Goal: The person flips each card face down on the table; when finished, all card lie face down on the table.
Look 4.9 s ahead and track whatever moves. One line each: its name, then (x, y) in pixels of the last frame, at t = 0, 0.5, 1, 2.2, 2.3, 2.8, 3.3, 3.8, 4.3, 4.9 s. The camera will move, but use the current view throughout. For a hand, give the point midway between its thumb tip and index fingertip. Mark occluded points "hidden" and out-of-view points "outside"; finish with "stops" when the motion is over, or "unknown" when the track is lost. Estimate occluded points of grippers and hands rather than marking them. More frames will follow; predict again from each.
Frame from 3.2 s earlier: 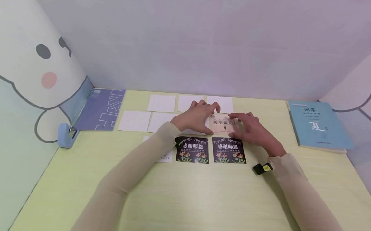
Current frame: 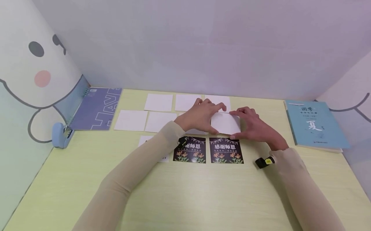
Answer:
white birthday card with red lettering: (154, 148) (154, 148) (154, 148) (154, 148) (154, 148) (150, 151) (149, 148) (148, 146) (144, 143) (138, 146)
left hand: (223, 123) (219, 121) (200, 120) (156, 145) (156, 146) (158, 147) (157, 144) (160, 146) (155, 144) (147, 143)
right hand: (232, 126) (232, 124) (219, 121) (162, 147) (161, 147) (162, 147) (164, 146) (165, 141) (161, 146) (162, 147)

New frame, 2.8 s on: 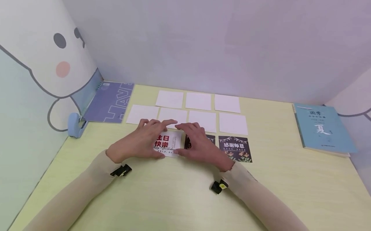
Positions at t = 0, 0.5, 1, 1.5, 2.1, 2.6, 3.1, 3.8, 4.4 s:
white birthday card with red lettering: (165, 144) (166, 140) (166, 137) (169, 132) (161, 135) (165, 141) (165, 137) stops
left hand: (170, 141) (169, 138) (173, 140) (170, 137) (161, 136) (165, 142) (169, 142) (196, 142) (197, 143)
right hand: (174, 141) (176, 141) (177, 136) (173, 140) (174, 142) (180, 139) (200, 144) (206, 147) (208, 145)

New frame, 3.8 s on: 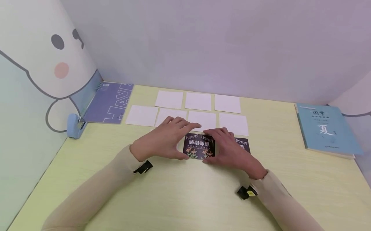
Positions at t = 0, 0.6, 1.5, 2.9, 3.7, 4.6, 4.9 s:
dark floral thank-you card: (199, 146) (201, 144) (199, 142) (206, 138) (202, 143) (203, 146) (206, 144)
left hand: (194, 143) (196, 144) (198, 143) (203, 143) (197, 146) (200, 147) (214, 149)
right hand: (205, 148) (207, 146) (210, 142) (209, 140) (209, 146) (217, 145) (233, 149)

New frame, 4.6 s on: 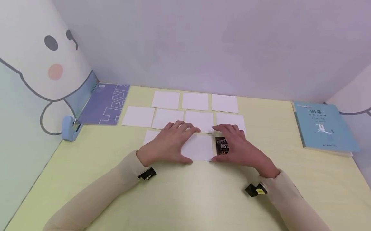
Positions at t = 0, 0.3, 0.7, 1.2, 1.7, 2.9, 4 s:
dark floral thank-you card: (231, 149) (231, 149) (231, 149) (235, 150) (236, 146) (248, 142) (234, 147)
left hand: (196, 148) (211, 150) (230, 151) (232, 149) (234, 146) (251, 143) (233, 147)
right hand: (214, 145) (230, 149) (238, 151) (239, 151) (244, 146) (248, 145) (239, 150)

